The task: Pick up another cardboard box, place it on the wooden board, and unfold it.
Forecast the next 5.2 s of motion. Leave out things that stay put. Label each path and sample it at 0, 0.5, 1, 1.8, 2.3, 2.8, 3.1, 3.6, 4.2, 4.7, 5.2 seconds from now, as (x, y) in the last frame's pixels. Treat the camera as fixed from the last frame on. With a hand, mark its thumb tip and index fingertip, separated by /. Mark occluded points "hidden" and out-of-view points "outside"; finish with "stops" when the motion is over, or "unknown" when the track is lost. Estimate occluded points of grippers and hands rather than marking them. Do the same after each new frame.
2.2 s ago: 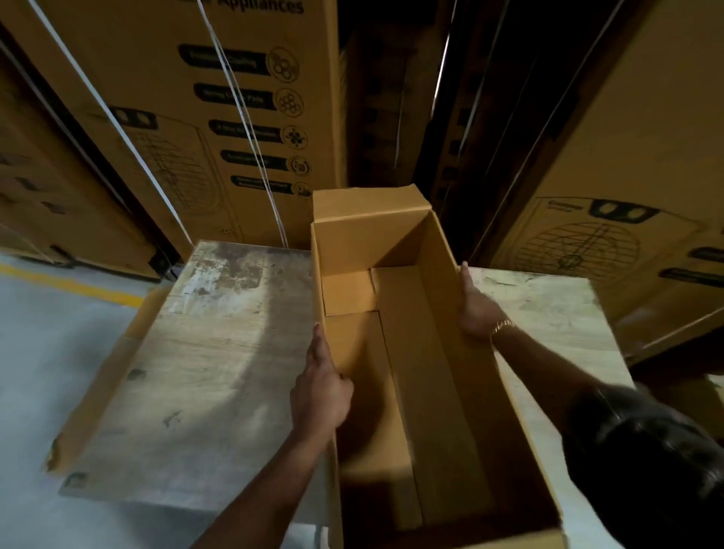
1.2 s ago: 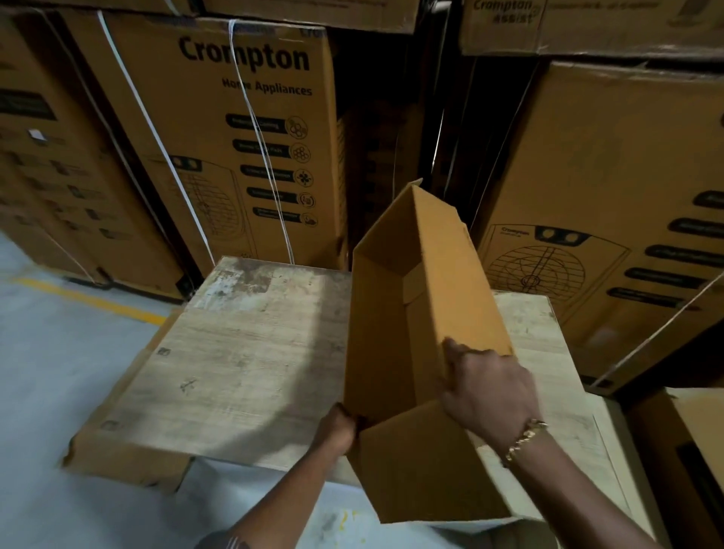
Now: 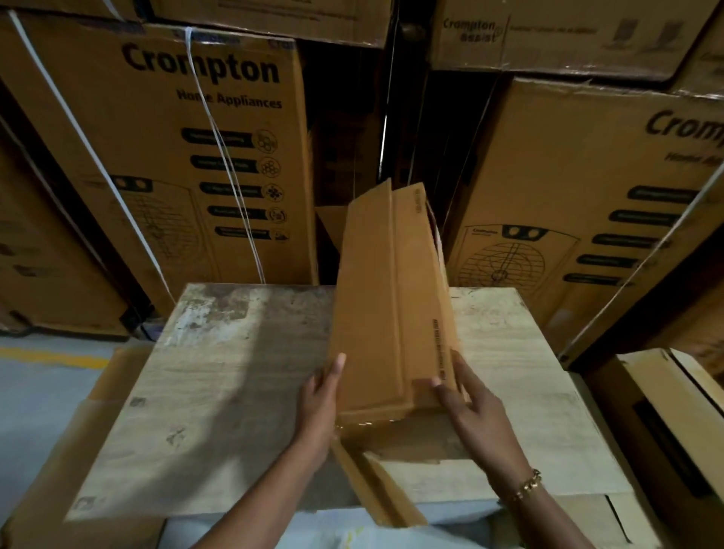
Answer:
brown Crompton cardboard box: (390, 328) (354, 356) (353, 352) (349, 355) (350, 361) (357, 375) (353, 374) (362, 354) (353, 360) (333, 335) (352, 335)
left hand: (344, 357)/(347, 367) (231, 394)/(262, 414) (350, 374)/(328, 341) (349, 335)/(318, 319) (338, 329)/(310, 313) (358, 382)/(326, 339) (362, 400)/(331, 351) (268, 356)/(275, 336) (264, 404)/(265, 409) (289, 350)/(297, 348) (434, 396)/(422, 378)
right hand: (433, 374)/(445, 343) (322, 416)/(330, 379) (373, 412)/(378, 357) (347, 395)/(360, 354) (372, 421)/(373, 404) (346, 523)/(362, 482) (368, 433)/(383, 380) (453, 395)/(457, 385) (451, 410)/(452, 413) (431, 419)/(420, 414) (544, 385)/(518, 392)

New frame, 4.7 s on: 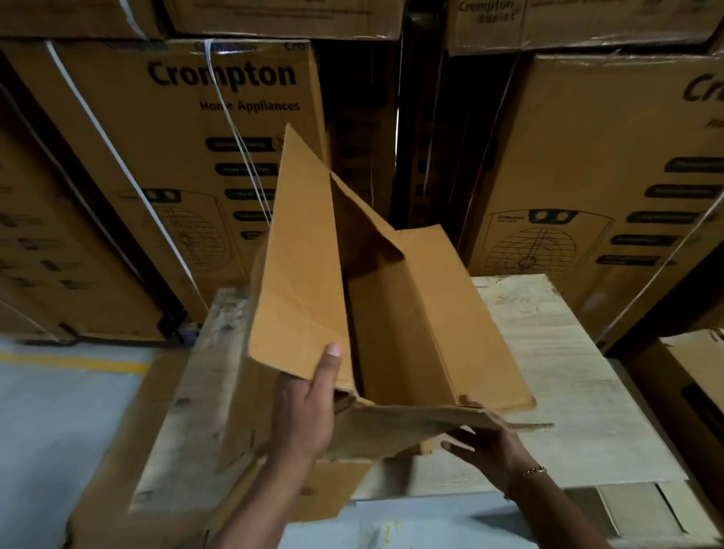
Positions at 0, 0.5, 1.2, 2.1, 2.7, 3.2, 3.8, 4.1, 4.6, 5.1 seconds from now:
brown Crompton cardboard box: (368, 328) (384, 325) (410, 333) (404, 328) (417, 288) (413, 246) (414, 390) (411, 386) (411, 385) (371, 398)
left hand: (331, 344)/(337, 342) (475, 385)/(460, 367) (389, 438)/(371, 385) (381, 454)/(385, 404) (353, 324)/(358, 325) (315, 339)/(336, 304) outside/(354, 544) (343, 532)/(314, 508) (318, 487)/(318, 509) (236, 547)/outside
right hand: (470, 409)/(458, 404) (591, 369)/(562, 378) (505, 415)/(498, 357) (520, 436)/(498, 383) (555, 304)/(539, 297) (588, 301)/(563, 276) (553, 537)/(506, 495) (547, 502)/(563, 479) (547, 483)/(543, 482) (526, 490)/(521, 490)

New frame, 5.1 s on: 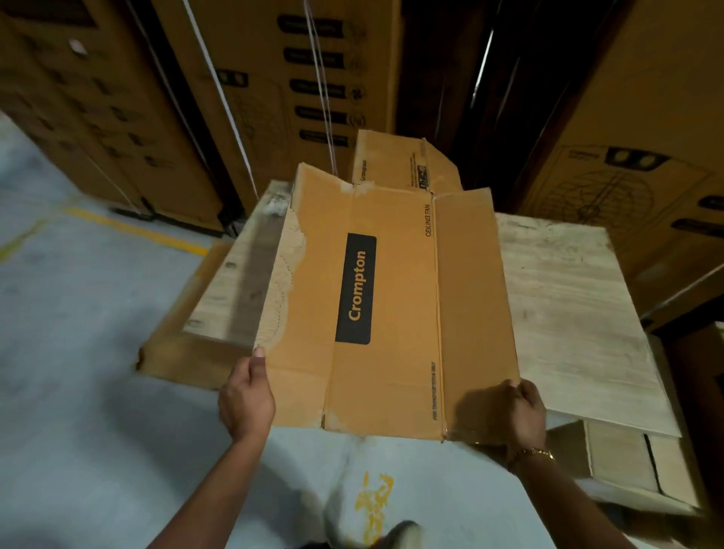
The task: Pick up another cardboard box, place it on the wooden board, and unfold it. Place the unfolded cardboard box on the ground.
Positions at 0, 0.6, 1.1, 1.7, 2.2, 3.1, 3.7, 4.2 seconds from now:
brown Crompton cardboard box: (387, 294) (173, 275) (104, 270) (133, 277) (168, 286) (201, 309) stops
left hand: (255, 350)/(262, 367) outside outside outside (52, 274)/(55, 288) (95, 305)/(96, 305) (102, 224)/(121, 212) (203, 251)/(243, 236)
right hand: (507, 387)/(502, 387) (271, 314)/(271, 331) (161, 279)/(177, 296) (160, 291)/(168, 302) (177, 306)/(179, 315) (173, 323)/(189, 325) (134, 247)/(171, 252) (266, 299)/(303, 297)

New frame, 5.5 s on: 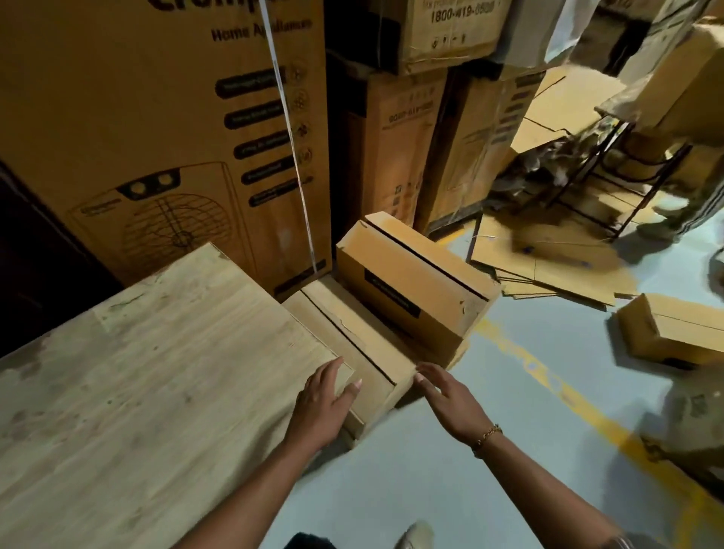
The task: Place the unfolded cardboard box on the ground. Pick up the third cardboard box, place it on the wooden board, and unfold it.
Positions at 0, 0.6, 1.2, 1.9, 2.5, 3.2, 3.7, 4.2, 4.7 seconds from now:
pale cardboard box with white label and orange tape: (356, 345) (356, 345) (345, 347) (375, 311) (359, 266) (261, 293) outside outside outside
left hand: (357, 378)/(344, 355) (386, 370)/(374, 377) (362, 383)/(349, 398) (393, 340)/(363, 357) (376, 289)/(335, 316) (188, 387)/(195, 379) outside outside outside
right hand: (417, 373)/(417, 364) (405, 329)/(413, 332) (389, 345)/(394, 355) (431, 297)/(426, 295) (421, 210)/(413, 199) (230, 203)/(228, 166) outside (63, 447)/(45, 418) (81, 443)/(58, 382)

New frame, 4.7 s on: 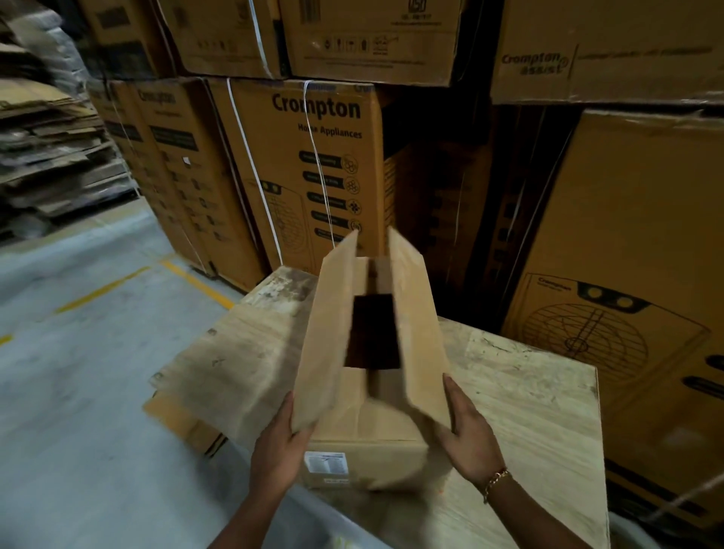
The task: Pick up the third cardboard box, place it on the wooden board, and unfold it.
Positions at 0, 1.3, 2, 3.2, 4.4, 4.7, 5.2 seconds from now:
pale cardboard box with white label and orange tape: (371, 374) (369, 346) (369, 361) (376, 364) (383, 334) (378, 331) (370, 360)
left hand: (317, 413)/(294, 392) (303, 371)/(297, 376) (308, 433)/(287, 374) (331, 343)/(303, 308) (320, 332)/(308, 298) (323, 329)/(307, 296) (313, 373)/(293, 345)
right hand: (421, 418)/(444, 373) (414, 356)/(430, 338) (439, 397)/(440, 383) (407, 363)/(431, 346) (411, 278)/(409, 251) (426, 319)/(433, 279) (442, 421)/(469, 392)

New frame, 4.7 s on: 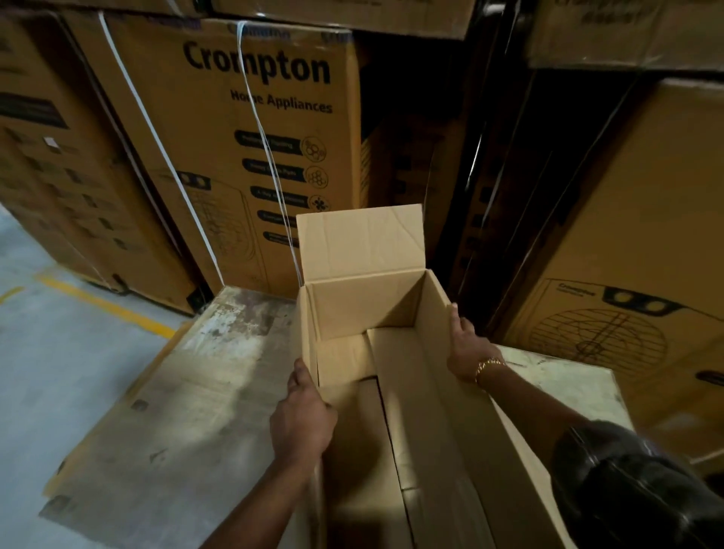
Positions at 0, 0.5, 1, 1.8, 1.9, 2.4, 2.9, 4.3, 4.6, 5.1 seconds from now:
pale cardboard box with white label and orange tape: (402, 391) (413, 451) (433, 491) (431, 464) (423, 462) (390, 464) (403, 446) (379, 436) (375, 437) (365, 460)
left hand: (327, 403)/(294, 356) (333, 490)/(290, 444) outside/(297, 538) outside/(331, 542) (321, 521)/(326, 526) (351, 475)/(339, 436) (322, 431)/(341, 439) (389, 426)/(356, 365) (377, 399)/(350, 353) (366, 385)/(347, 353)
right hand: (455, 358)/(455, 304) (537, 532)/(546, 468) outside/(547, 547) outside/(433, 546) outside/(422, 541) (463, 523)/(511, 480) outside/(523, 490) (373, 481)/(383, 445) (368, 460)/(388, 453) (382, 517)/(388, 512)

